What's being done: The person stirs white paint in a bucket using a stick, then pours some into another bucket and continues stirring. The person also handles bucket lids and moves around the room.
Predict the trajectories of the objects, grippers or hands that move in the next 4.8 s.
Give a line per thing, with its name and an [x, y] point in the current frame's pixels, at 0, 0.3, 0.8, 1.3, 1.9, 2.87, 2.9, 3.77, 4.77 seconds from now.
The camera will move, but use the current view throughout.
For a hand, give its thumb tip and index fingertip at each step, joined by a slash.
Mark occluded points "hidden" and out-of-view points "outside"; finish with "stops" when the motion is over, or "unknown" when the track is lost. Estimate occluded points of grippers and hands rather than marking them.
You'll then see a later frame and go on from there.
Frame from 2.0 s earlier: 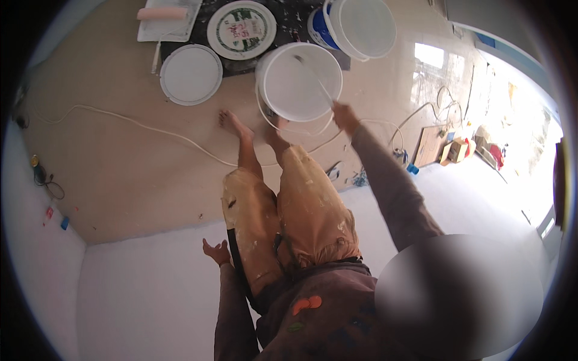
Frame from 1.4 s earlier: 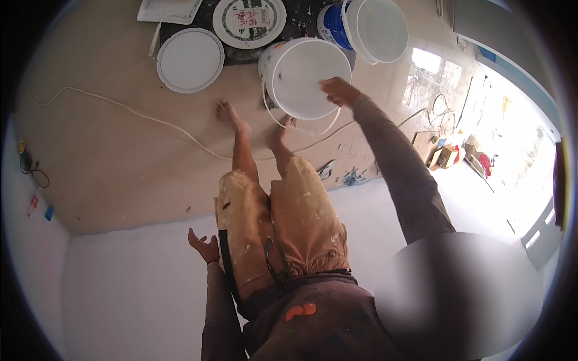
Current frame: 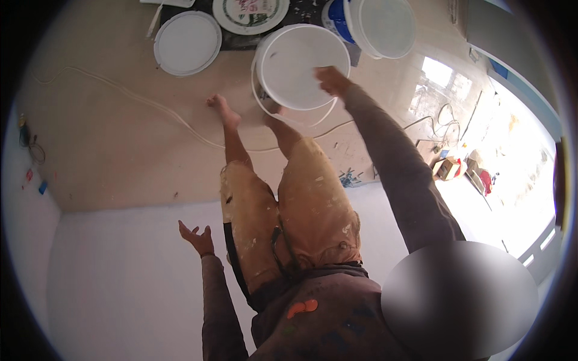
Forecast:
long white stirring stick: [303, 66] [295, 72] [324, 66] [318, 94] [365, 120] [362, 93] [352, 83] [316, 88] [384, 115]
left hand: [209, 230]/[180, 222] [209, 228]/[181, 221] [204, 234]/[175, 231] [201, 227]/[172, 224] [204, 192]/[172, 186] [211, 211]/[182, 206] [211, 210]/[182, 205] [206, 227]/[173, 221] [175, 169]/[142, 164]
right hand: [312, 92]/[313, 92] [316, 94]/[311, 92] [321, 81]/[317, 80] [322, 110]/[324, 108] [411, 167]/[405, 147] [410, 138]/[398, 115] [400, 124]/[387, 102] [317, 102]/[318, 99] [419, 151]/[411, 133]

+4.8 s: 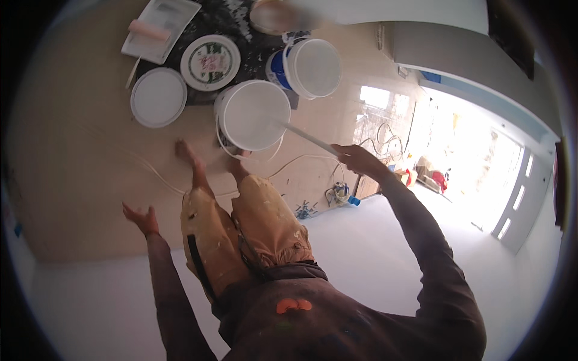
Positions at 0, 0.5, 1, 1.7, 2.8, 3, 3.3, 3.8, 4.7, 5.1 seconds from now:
long white stirring stick: [309, 138] [351, 153] [351, 160] [335, 146] [270, 123] [268, 117] [267, 126] [264, 119] [344, 129] [337, 101]
white ARIES paint bucket: [254, 115] [254, 115] [254, 115] [254, 115] [253, 114] [255, 114] [254, 115] [256, 113] [289, 139] [294, 113]
left hand: [150, 206]/[122, 201] [141, 190]/[115, 183] [169, 190]/[144, 182] [174, 184]/[148, 176] [236, 146]/[228, 144] [240, 146]/[232, 143] [243, 147]/[235, 144] [237, 146]/[235, 142] [217, 124]/[221, 129] [222, 140]/[228, 142]
right hand: [341, 158]/[334, 146] [413, 195]/[404, 183] [423, 210]/[410, 191] [399, 189]/[386, 170] [280, 145]/[278, 133] [284, 136]/[284, 130] [269, 128]/[263, 122] [266, 138]/[264, 138] [366, 164]/[358, 160] [359, 132]/[350, 129]

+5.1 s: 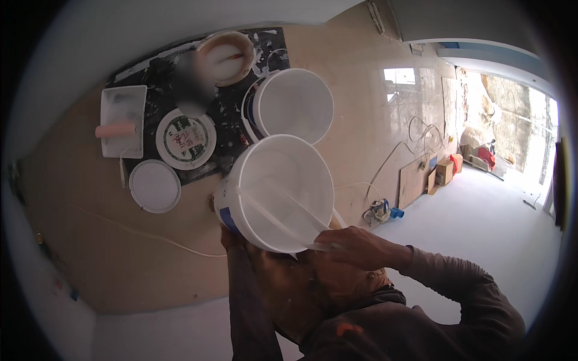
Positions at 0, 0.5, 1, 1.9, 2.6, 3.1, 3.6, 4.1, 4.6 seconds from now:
long white stirring stick: [298, 208] [312, 193] [317, 181] [317, 173] [319, 166] [316, 167] [312, 179] [304, 191] [274, 206]
white ARIES paint bucket: [275, 193] [287, 181] [291, 175] [288, 176] [288, 174] [285, 177] [281, 183] [285, 191] [263, 189]
left hand: [220, 224]/[230, 219] [225, 233]/[232, 230] [230, 234]/[234, 232] [233, 238]/[239, 237] [234, 238]/[239, 238] [232, 238]/[236, 238] [223, 228]/[229, 227] [229, 201]/[223, 202] [203, 228]/[204, 224]
right hand: [328, 256]/[321, 246] [342, 229]/[332, 225] [348, 207]/[338, 208] [352, 193]/[339, 197] [361, 184]/[346, 192] [355, 186]/[350, 194] [352, 211]/[339, 207] [336, 243]/[320, 228] [290, 259]/[284, 244]

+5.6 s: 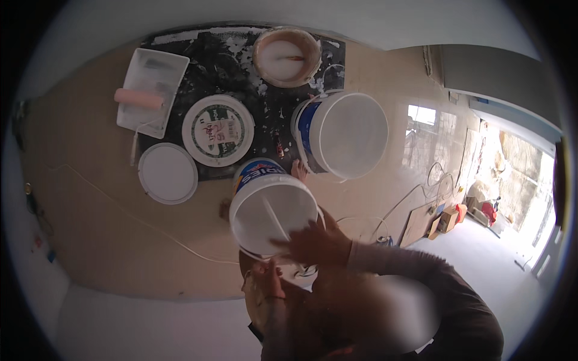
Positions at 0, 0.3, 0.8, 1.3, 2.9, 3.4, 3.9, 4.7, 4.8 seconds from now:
long white stirring stick: [275, 222] [275, 222] [275, 222] [287, 230] [288, 239] [288, 237] [289, 231] [289, 236] [290, 238]
wooden-handled paintbrush: [291, 59] [290, 54] [288, 51] [320, 87] [387, 153] [371, 140] [333, 71] [311, 55] [340, 66]
left hand: [273, 257]/[272, 263] [277, 275]/[273, 277] [298, 262]/[298, 262] [307, 264]/[300, 265] [307, 273]/[299, 271] [308, 272]/[296, 273] [303, 265]/[299, 263] [318, 272]/[311, 274] [315, 271]/[308, 272]
right hand: [288, 238]/[281, 228] [291, 54]/[290, 51] [308, 56]/[302, 52] [335, 94]/[327, 87] [405, 160]/[398, 152] [388, 148]/[381, 138] [346, 81]/[341, 78] [334, 57]/[331, 55] [364, 78]/[363, 72]

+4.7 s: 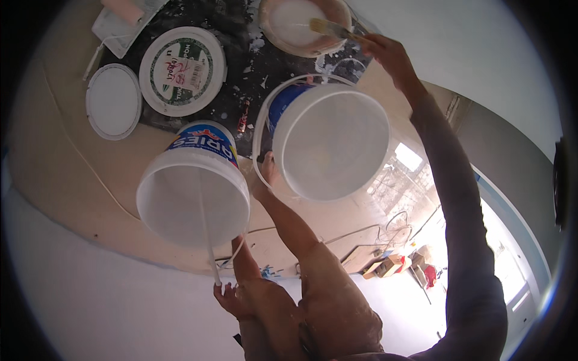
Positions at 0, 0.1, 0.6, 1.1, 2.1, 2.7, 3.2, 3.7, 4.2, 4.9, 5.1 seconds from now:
long white stirring stick: [208, 233] [208, 236] [205, 234] [207, 228] [209, 233] [209, 233] [209, 233] [209, 233] [209, 233] [239, 226] [252, 231]
wooden-handled paintbrush: [336, 32] [364, 59] [348, 138] [328, 18] [355, 143] [204, 132] [271, 212] [334, 141] [355, 58] hidden hidden
left hand: [226, 287]/[219, 283] [224, 284]/[216, 280] [214, 283]/[204, 276] [216, 277]/[211, 274] [200, 296]/[189, 292] [223, 288]/[210, 285] [212, 293]/[199, 289] [205, 294]/[189, 289] [211, 277]/[204, 275] [251, 309]/[249, 303] [185, 263]/[181, 257]
right hand: [365, 46]/[361, 42] [391, 89]/[393, 81] [357, 178]/[363, 168] [344, 42]/[342, 29] [368, 169]/[371, 162] [253, 157]/[237, 142] [290, 230]/[289, 225] [346, 168]/[353, 169] [366, 92]/[369, 96] [259, 282]/[261, 268] [298, 297]/[295, 279]

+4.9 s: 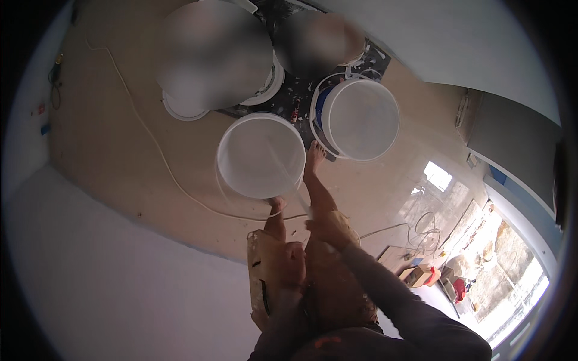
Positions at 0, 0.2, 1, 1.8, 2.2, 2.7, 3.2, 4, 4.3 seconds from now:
long white stirring stick: [292, 185] [304, 182] [324, 164] [401, 184] [375, 128] [371, 130] [360, 146] [380, 151] [372, 136]
white ARIES paint bucket: [262, 155] [262, 155] [276, 152] [260, 146] stops
plain white bucket lid: [185, 99] [185, 99] [185, 99] [185, 99] [185, 99] [185, 99] [185, 99] [191, 96] [185, 85]
left hand: [298, 247]/[296, 245] [243, 212]/[238, 212] [244, 153]/[248, 159] [227, 189]/[223, 185] [257, 282]/[251, 278] [283, 281]/[276, 279] [195, 146]/[190, 147] [194, 123]/[196, 123] [175, 118]/[178, 118]
right hand: [308, 220]/[310, 211] [341, 227]/[338, 210] [372, 193]/[364, 180] [440, 235]/[441, 221] [393, 139]/[393, 140] [388, 144]/[388, 145] [378, 158]/[377, 156] [388, 167]/[389, 163] [382, 149]/[380, 144]

